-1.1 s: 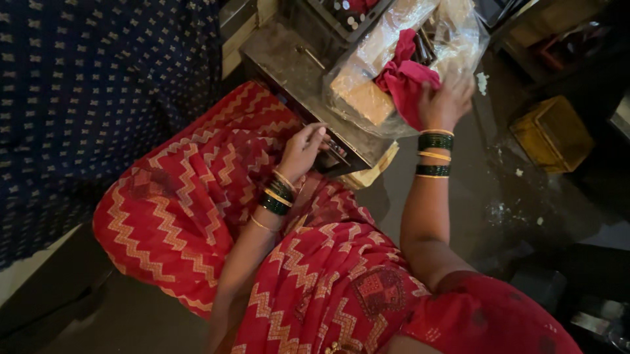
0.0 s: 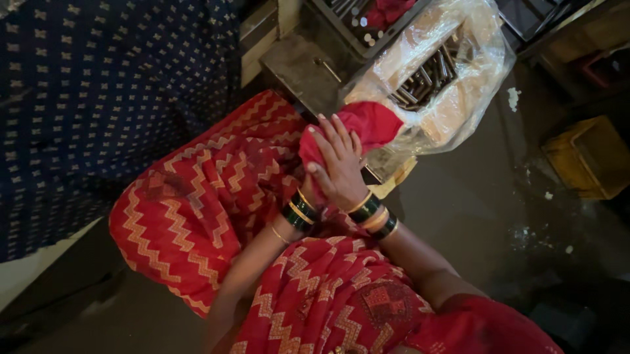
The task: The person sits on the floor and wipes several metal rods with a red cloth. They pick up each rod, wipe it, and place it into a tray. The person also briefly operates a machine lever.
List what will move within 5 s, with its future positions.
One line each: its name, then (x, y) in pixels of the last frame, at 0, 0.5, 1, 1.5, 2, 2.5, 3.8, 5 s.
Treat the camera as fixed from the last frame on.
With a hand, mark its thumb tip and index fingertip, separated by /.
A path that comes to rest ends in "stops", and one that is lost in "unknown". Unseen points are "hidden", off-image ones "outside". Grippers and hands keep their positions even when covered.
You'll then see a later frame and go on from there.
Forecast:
red wiping cloth: (354, 130) (401, 132) (366, 151) (367, 156) (379, 160) (364, 139) (305, 150) (428, 111)
left hand: (308, 157)/(333, 138) (349, 146)/(368, 149) (347, 149)/(351, 136) (351, 156)/(345, 152) (349, 171)/(344, 135) (309, 134)/(315, 112) (271, 131)/(290, 128) (303, 131)/(337, 135)
right hand: (307, 162)/(313, 126) (436, 117)/(420, 116) (348, 164)/(353, 127) (378, 172)/(383, 159) (404, 164)/(412, 122) (403, 125)/(404, 129) (299, 167)/(303, 154) (373, 86)/(378, 75)

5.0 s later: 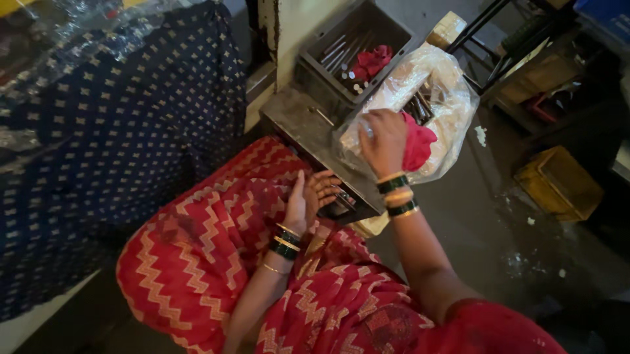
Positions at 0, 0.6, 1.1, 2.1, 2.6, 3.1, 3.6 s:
red wiping cloth: (415, 144) (397, 145) stops
short metal rod: (322, 116) (316, 108) (313, 111) (307, 181) (413, 155) (389, 64) hidden
left hand: (300, 172)/(332, 174) (297, 172)/(322, 171) (292, 176)/(313, 173) (312, 193)/(294, 178) (325, 191)/(315, 173) (336, 197)/(335, 185) (336, 198)/(338, 191)
right hand: (361, 129)/(364, 119) (323, 111)/(323, 115) (318, 113)/(319, 101) (309, 185)/(313, 143) (422, 159)/(432, 142) (389, 72)/(397, 66) (382, 86)/(385, 82)

